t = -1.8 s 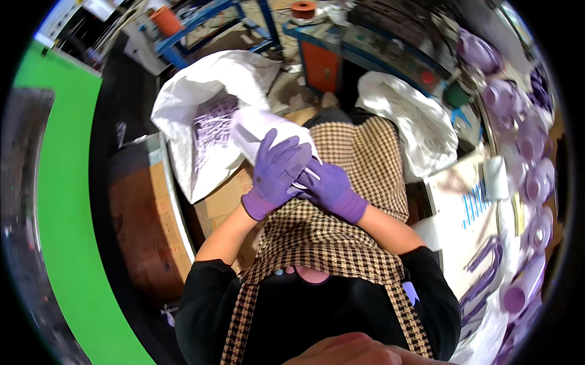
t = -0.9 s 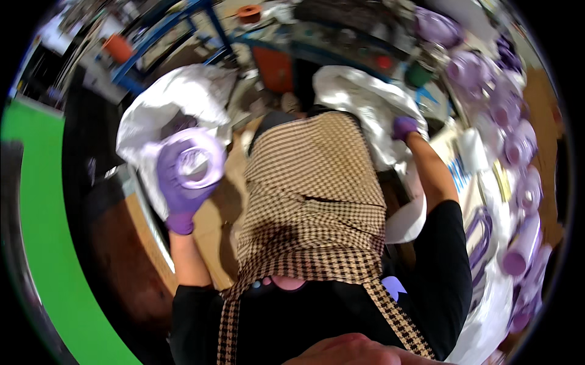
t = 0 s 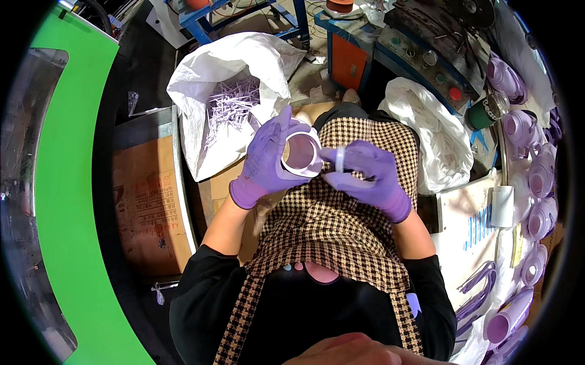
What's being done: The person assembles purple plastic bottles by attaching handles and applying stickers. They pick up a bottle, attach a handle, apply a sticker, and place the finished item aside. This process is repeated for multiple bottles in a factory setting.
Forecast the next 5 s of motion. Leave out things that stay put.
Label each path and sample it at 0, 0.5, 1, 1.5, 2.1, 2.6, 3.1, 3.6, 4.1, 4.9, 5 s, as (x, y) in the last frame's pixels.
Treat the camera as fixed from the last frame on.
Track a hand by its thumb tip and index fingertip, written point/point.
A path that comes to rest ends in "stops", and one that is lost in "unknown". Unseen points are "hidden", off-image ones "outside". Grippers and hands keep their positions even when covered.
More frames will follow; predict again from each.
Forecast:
lilac plastic bottle: (292, 149) (278, 142) (330, 115) (371, 137) (371, 139) (364, 137) (365, 137) (374, 30) outside (472, 5) (472, 5)
small white ring: (340, 159) (317, 161) hidden hidden hidden hidden hidden hidden hidden hidden hidden
blue and white barcode sticker: hidden hidden hidden (466, 242) (432, 125) (404, 103) (394, 96) hidden hidden hidden hidden
left hand: (313, 172)/(290, 106) (325, 170)/(329, 117) (330, 202)/(337, 188) (318, 223)/(336, 234) (326, 227)/(349, 241) (323, 217)/(345, 245) (322, 201)/(339, 222) (279, 54)/(291, 45) outside (385, 123)/(392, 114) (388, 113)/(392, 107)
right hand: (330, 181)/(327, 158) (318, 169)/(315, 164) (373, 212)/(373, 198) (461, 243)/(467, 245) (440, 144)/(439, 128) (416, 116)/(408, 100) (414, 90)/(424, 92) (397, 148)/(402, 143) (392, 146)/(396, 141) (466, 219)/(473, 216) (497, 269)/(499, 270)

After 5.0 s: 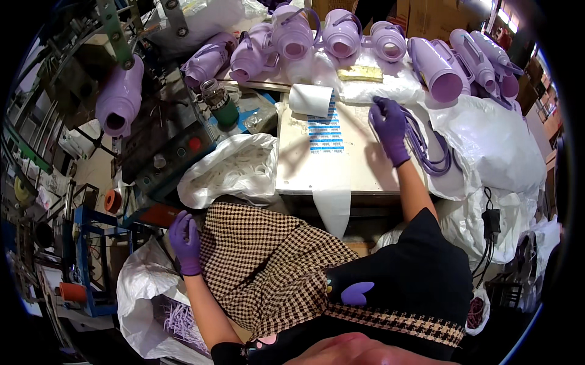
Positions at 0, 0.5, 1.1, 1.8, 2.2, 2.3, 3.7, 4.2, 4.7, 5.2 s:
lilac plastic bottle: (120, 96) (120, 96) (120, 96) (110, 98) (121, 92) (107, 101) (187, 292) (181, 287) (183, 295) (203, 282)
curved purple handle: hidden (392, 96) (298, 112) (292, 112) (293, 111) (279, 113) (76, 212) (82, 167) (98, 192) (142, 183)
left hand: (193, 222)/(190, 216) (215, 216)/(211, 210) (187, 181)/(173, 172) (134, 85)/(117, 78) (134, 81)/(122, 69) (110, 86)/(102, 76) (134, 235)/(143, 212) (125, 223)/(117, 206) (106, 245)/(129, 220) (155, 246)/(142, 239)
right hand: (372, 110)/(375, 105) (386, 111)/(384, 105) (317, 162)/(307, 155) (309, 164)/(306, 155) (312, 164)/(310, 156) (300, 164)/(299, 156) (149, 207)/(153, 214) (154, 174)/(148, 170) (182, 156)/(164, 182) (186, 147)/(158, 179)

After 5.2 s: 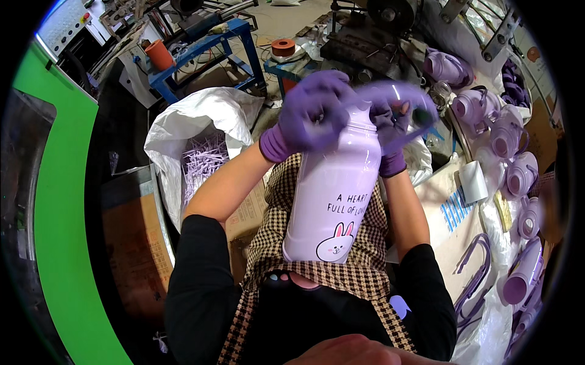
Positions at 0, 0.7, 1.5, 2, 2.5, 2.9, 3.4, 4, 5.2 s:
lilac plastic bottle: (333, 187) (460, 199) hidden (547, 237) (547, 237) hidden hidden hidden hidden
curved purple handle: (400, 91) (372, 252) hidden hidden hidden hidden hidden hidden hidden
left hand: (347, 126)/(346, 109) (332, 226)/(342, 211) (334, 165)/(339, 170) (324, 166)/(327, 173) (324, 169)/(330, 176) (322, 163)/(329, 173) (323, 164)/(331, 172) (327, 167)/(334, 175) (331, 166)/(338, 175)
right hand: (412, 105)/(373, 92) (412, 129)/(403, 120) (543, 259)/(543, 262) (447, 193)/(474, 156) (358, 289)/(339, 293) (341, 177)/(333, 182) (327, 183)/(325, 177) (329, 186)/(329, 168) (365, 177)/(321, 165)

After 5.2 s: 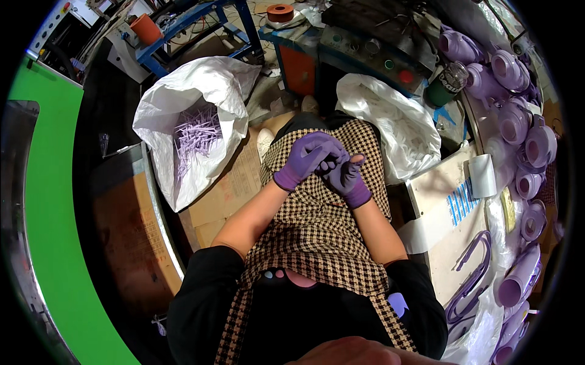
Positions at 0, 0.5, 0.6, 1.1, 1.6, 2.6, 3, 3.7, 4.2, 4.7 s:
lilac plastic bottle: hidden (155, 219) (155, 219) (155, 219) (155, 219) (147, 227) (133, 223) (124, 182) (128, 188) (159, 191)
left hand: (330, 145)/(337, 155) (326, 144)/(334, 154) (327, 144)/(335, 154) (329, 145)/(336, 157) (327, 145)/(335, 154) (155, 259)/(164, 259) (142, 236)/(146, 241) (145, 185)/(122, 178) (138, 185)/(126, 182) (196, 181)/(175, 169)
right hand: (368, 160)/(318, 143) (382, 178)/(331, 160) (384, 179)/(334, 166) (393, 181)/(361, 193) (374, 179)/(360, 186) (357, 137)/(353, 150) (355, 139)/(352, 152) (349, 143)/(346, 155) (344, 145)/(343, 156) (323, 166)/(323, 168)

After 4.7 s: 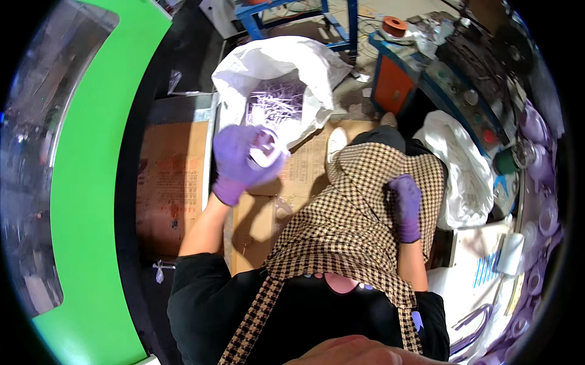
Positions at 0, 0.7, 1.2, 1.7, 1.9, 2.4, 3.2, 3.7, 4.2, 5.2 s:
lilac plastic bottle: (260, 149) (363, 172) (339, 156) (309, 125) (337, 159) (334, 156) (327, 155) (390, 145) (393, 156) (398, 159)
small white ring: hidden hidden hidden hidden hidden (395, 183) (351, 187) hidden hidden hidden
blue and white barcode sticker: hidden hidden hidden hidden hidden hidden hidden hidden (482, 256) (436, 127)
left hand: (278, 153)/(263, 133) (350, 194)/(349, 147) (340, 178)/(340, 145) (303, 142)/(303, 129) (326, 176)/(323, 167) (338, 182)/(337, 168) (353, 189)/(362, 160) (354, 203)/(356, 191) (336, 232)/(343, 233) (350, 209)/(365, 234)
right hand: (391, 185)/(391, 187) (335, 208)/(341, 182) (337, 215)/(341, 182) (456, 166)/(460, 167) (461, 171)/(465, 176) (392, 194)/(389, 181) (351, 191)/(351, 183) (419, 227)/(426, 215) (476, 258)/(480, 259) (441, 125)/(442, 124)

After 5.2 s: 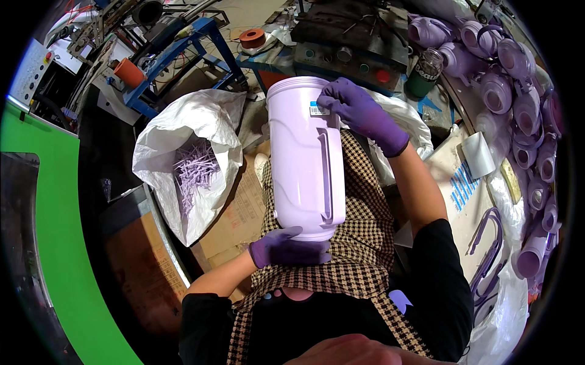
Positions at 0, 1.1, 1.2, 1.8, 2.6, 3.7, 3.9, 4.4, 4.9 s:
lilac plastic bottle: (306, 157) (359, 4) (358, 2) outside stops
left hand: (294, 223)/(321, 236) (342, 43)/(300, 43) (340, 41)/(298, 41) outside (347, 75)/(337, 37) (345, 132)/(346, 125) (346, 132)/(346, 125) (346, 131)/(347, 125) (343, 105)/(340, 91)
right hand: (321, 104)/(324, 101) (337, 147)/(342, 142) (338, 147)/(342, 142) (333, 145)/(335, 142) (335, 144)/(337, 141) (337, 146)/(344, 139) (337, 145)/(344, 139) (336, 145)/(344, 141) (334, 144)/(339, 141)

